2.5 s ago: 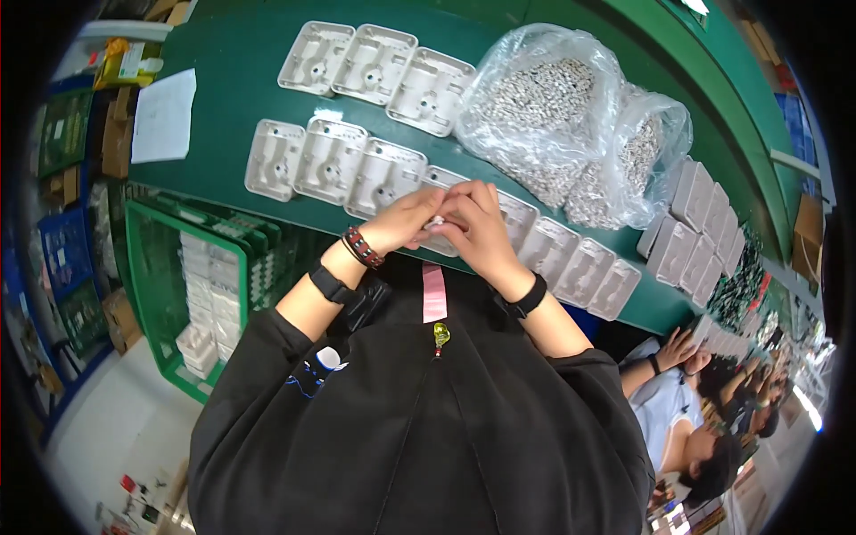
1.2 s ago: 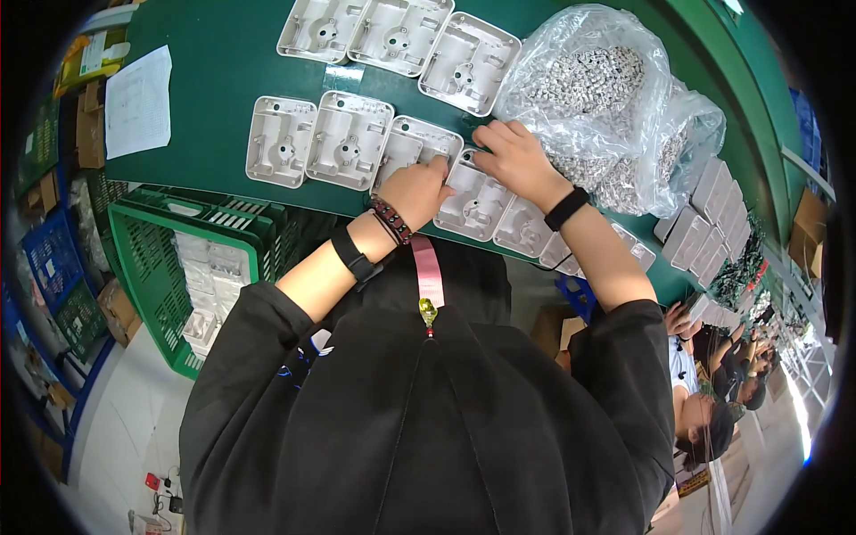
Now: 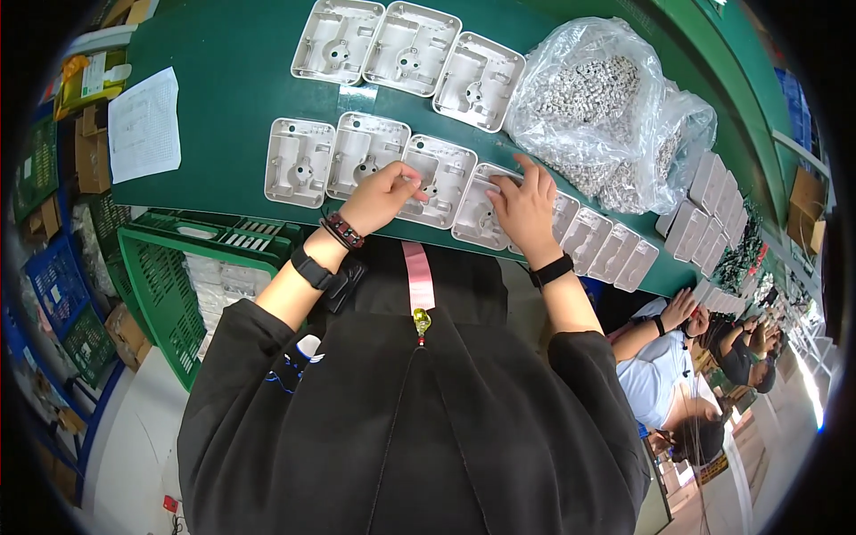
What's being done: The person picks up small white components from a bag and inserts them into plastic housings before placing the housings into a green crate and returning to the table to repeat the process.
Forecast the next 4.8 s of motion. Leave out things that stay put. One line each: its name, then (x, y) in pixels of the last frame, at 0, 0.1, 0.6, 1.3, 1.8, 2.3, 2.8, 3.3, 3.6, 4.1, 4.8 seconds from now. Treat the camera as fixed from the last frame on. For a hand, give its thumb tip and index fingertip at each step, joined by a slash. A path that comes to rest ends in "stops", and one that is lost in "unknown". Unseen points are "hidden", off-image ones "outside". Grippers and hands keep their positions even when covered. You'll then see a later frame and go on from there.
handful of small white components: (417, 191) (419, 193) (414, 203) (424, 189) (408, 187) (393, 184) (377, 182) (391, 173) (399, 167) (369, 167) hidden
left hand: (415, 183)/(417, 180) (417, 187)/(419, 184) (417, 153)/(446, 173) (422, 190)/(419, 207) (414, 171)/(399, 168) (413, 178)/(399, 164) (376, 136)/(402, 147) (389, 150)/(400, 156) (397, 166)/(398, 173) (364, 165)/(370, 172) (350, 159)/(338, 151)
right hand: (496, 190)/(500, 179) (495, 188)/(498, 178) (440, 210)/(439, 195) (429, 197)/(429, 187) (448, 149)/(445, 145) (443, 149)/(436, 147) (401, 177)/(396, 164) (402, 181)/(407, 164) (401, 175)/(400, 161) (375, 170)/(374, 161) (382, 126)/(374, 125)

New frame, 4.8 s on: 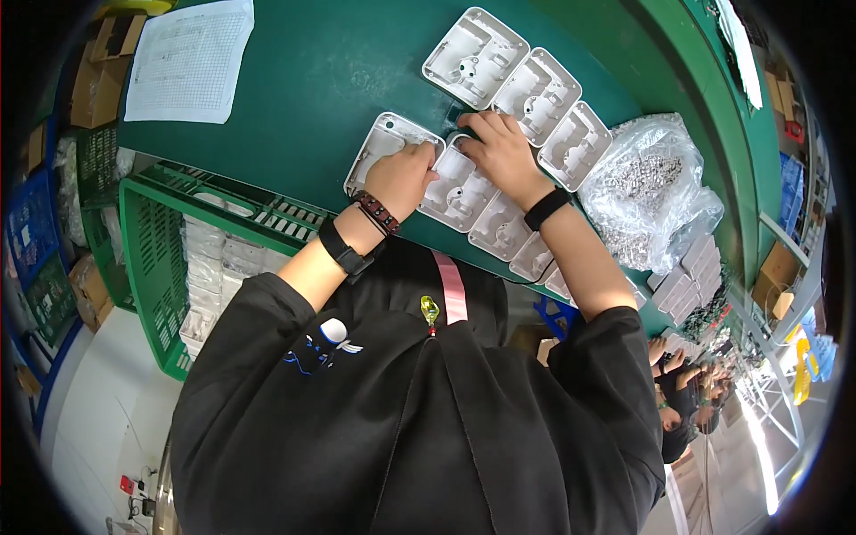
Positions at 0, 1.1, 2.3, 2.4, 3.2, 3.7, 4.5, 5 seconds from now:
handful of small white components: hidden hidden hidden hidden (502, 178) (565, 176) (551, 146) (541, 128)
left hand: (435, 173)/(425, 162) (421, 141)/(439, 153) (381, 149)/(367, 136) (379, 147)/(366, 135) (512, 124)/(527, 151) (564, 160)/(550, 183) (554, 135)/(541, 120) (543, 72)/(557, 99)
right hand: (476, 152)/(468, 148) (428, 176)/(427, 162) (406, 133)/(405, 129) (414, 136)/(408, 131) (523, 179)/(532, 170) (584, 178)/(591, 174) (585, 127)/(580, 119) (535, 137)/(544, 118)

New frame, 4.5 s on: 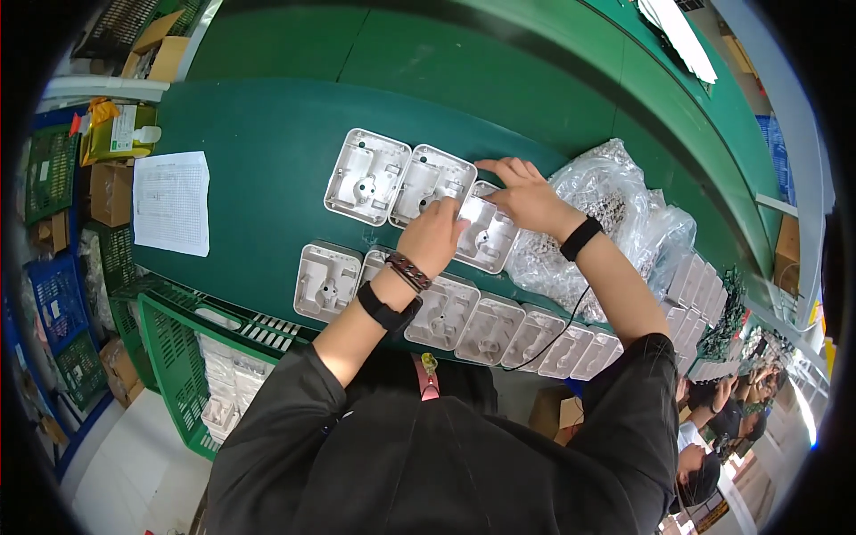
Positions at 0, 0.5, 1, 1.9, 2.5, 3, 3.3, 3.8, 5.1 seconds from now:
handful of small white components: (446, 240) (434, 225) hidden hidden hidden hidden hidden hidden hidden
small white component: hidden hidden hidden hidden hidden hidden (639, 264) (489, 285) hidden
left hand: (465, 221)/(452, 209) (415, 173)/(451, 187) (440, 195)/(448, 222) (409, 200)/(400, 182) (397, 196)/(392, 175) (385, 191)/(375, 171) (390, 196)/(382, 181) (478, 284)/(474, 283) (345, 190)/(339, 173)
right hand: (498, 200)/(491, 194) (432, 234)/(434, 215) (449, 211)/(456, 201) (437, 163)/(434, 160) (629, 199)/(629, 182) (626, 256)/(628, 255) (637, 260)/(637, 261) (501, 293)/(504, 295) (380, 159)/(371, 155)

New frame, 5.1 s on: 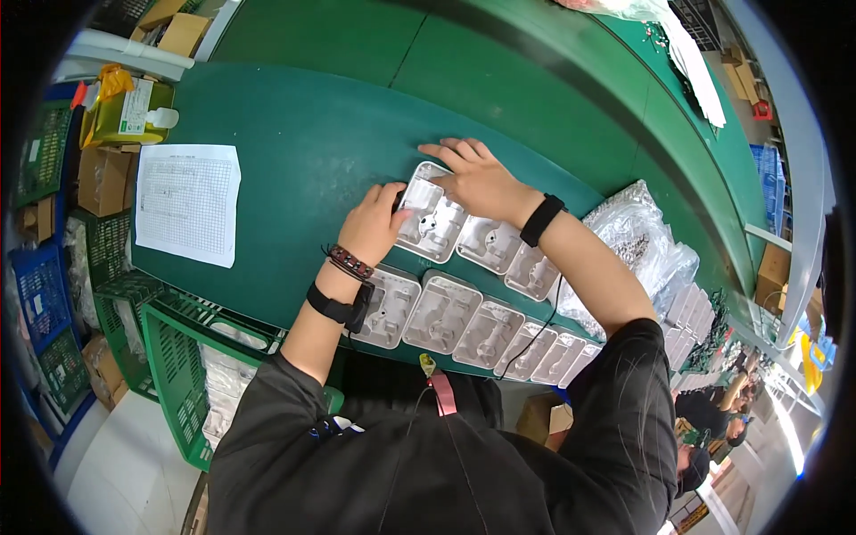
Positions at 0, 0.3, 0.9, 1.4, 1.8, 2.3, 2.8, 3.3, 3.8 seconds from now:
white plastic housing: (385, 306) (385, 306) (404, 314) (435, 318) (496, 343) (535, 354) (560, 362) (554, 355) (460, 321)
white plastic housing: (441, 314) (441, 314) (438, 309) (447, 313) (491, 329) (518, 330) (528, 335) (513, 328) (496, 320)
white plastic housing: (488, 334) (488, 334) (488, 333) (497, 335) (542, 349) (570, 353) (586, 363) (581, 359) (579, 361)
white plastic housing: (526, 350) (526, 350) (517, 344) (509, 339) (551, 353) (578, 356) (592, 363) (590, 361) (597, 366)
white plastic housing: (555, 361) (555, 361) (553, 355) (543, 348) (577, 360) (602, 361) (612, 368) stops
white plastic housing: (579, 368) (578, 366) (575, 363) (569, 358) (597, 367) (618, 367) (625, 372) stops
white plastic housing: hidden hidden (603, 373) (601, 369) (622, 374) (637, 371) stops
white plastic housing: (621, 373) (621, 373) (616, 372) (614, 372) (631, 377) (647, 372) (650, 375) stops
left hand: (405, 210)/(399, 191) (359, 228)/(349, 212) (330, 228)/(303, 227) (315, 203)/(283, 212) (381, 239)/(339, 238) (431, 264)/(390, 258) (464, 282)/(424, 284) (466, 289)/(431, 288) (475, 303)/(447, 296)
right hand: (449, 184)/(440, 178) (542, 237)/(538, 226) (610, 371)/(618, 372) (601, 376)/(614, 368) (622, 377)/(629, 375) (639, 370)/(645, 372) (643, 367)/(655, 366) (637, 366)/(649, 362) (598, 373)/(601, 364)

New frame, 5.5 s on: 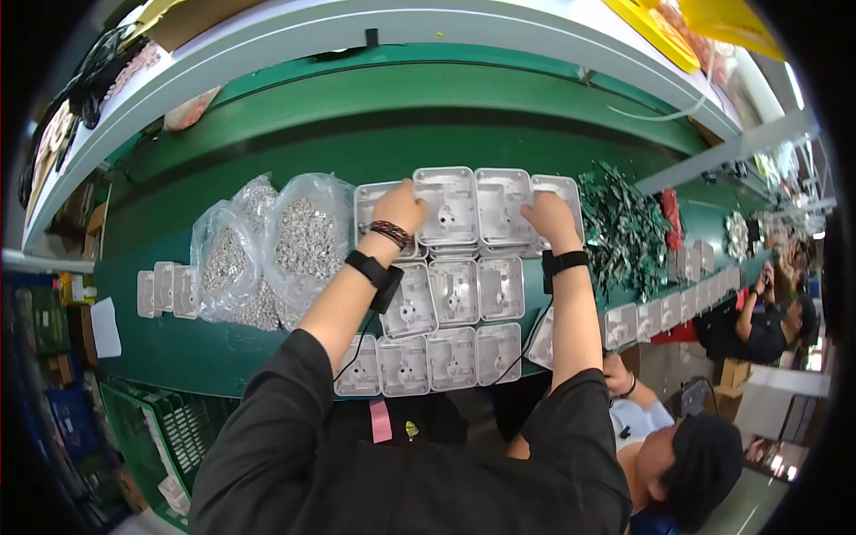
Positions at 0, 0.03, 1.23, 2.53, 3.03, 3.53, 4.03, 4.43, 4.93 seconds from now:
white plastic housing: (146, 293) (146, 293) (153, 296) (257, 381) (378, 376) (388, 363) (370, 371) stops
white plastic housing: (165, 286) (165, 286) (177, 286) (300, 380) (430, 360) (441, 360) (397, 376) stops
white plastic housing: (186, 290) (186, 290) (198, 287) (350, 399) (483, 360) (488, 354) (426, 374) stops
stack of white plastic housings: hidden hidden hidden hidden hidden hidden hidden (190, 522) (221, 495)
left hand: (414, 198)/(402, 191) (420, 197)/(408, 191) (161, 291)/(155, 289) (251, 365)/(242, 361) (361, 368)/(352, 366) (369, 355)/(357, 352) (306, 362)/(303, 362) (194, 501)/(195, 504) (220, 503)/(227, 513)
right hand: (519, 203)/(533, 204) (523, 203)/(536, 203) (186, 297)/(194, 292) (330, 395)/(336, 394) (457, 359)/(467, 356) (473, 358)/(479, 348) (445, 347)/(456, 332) (223, 413)/(208, 401) (198, 472)/(194, 459)

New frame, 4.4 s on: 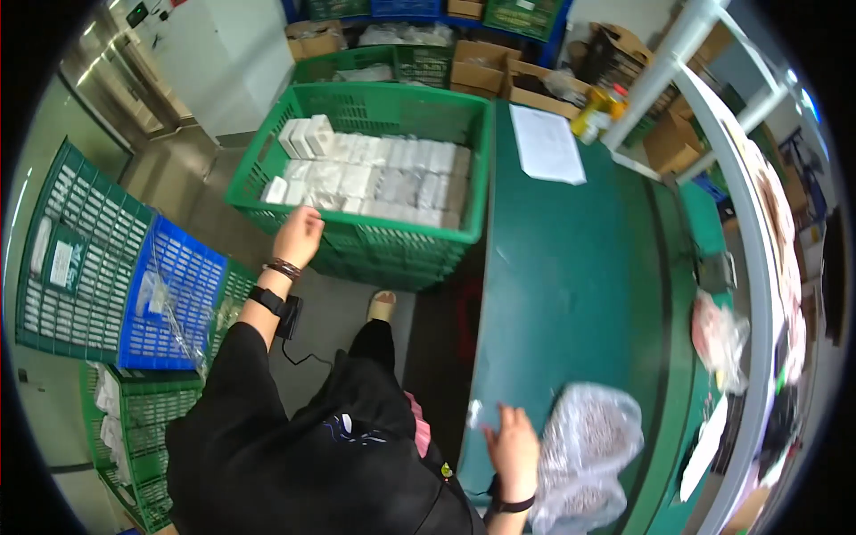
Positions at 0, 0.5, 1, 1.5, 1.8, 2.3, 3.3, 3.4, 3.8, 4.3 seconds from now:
stack of white plastic housings: (284, 191) (306, 217) (305, 216) (301, 206) (303, 212) (294, 209) (374, 137) (402, 140) (537, 286) (549, 385)
left hand: (320, 222)/(314, 216) (293, 204)/(274, 195) (288, 212)/(269, 201) (284, 200)/(269, 198) (286, 204)/(269, 208) (285, 196)/(274, 206) (371, 106)/(372, 120) (400, 104)/(403, 115) (550, 228)/(547, 231) (565, 358)/(565, 328)
right hand: (487, 424)/(504, 405) (352, 219)/(367, 211) (333, 215)/(349, 225) (348, 197)/(348, 213) (347, 217)/(334, 227) (324, 206)/(309, 214) (416, 161)/(400, 154) (445, 166)/(432, 153) (561, 314)/(545, 288) (556, 403)/(550, 380)

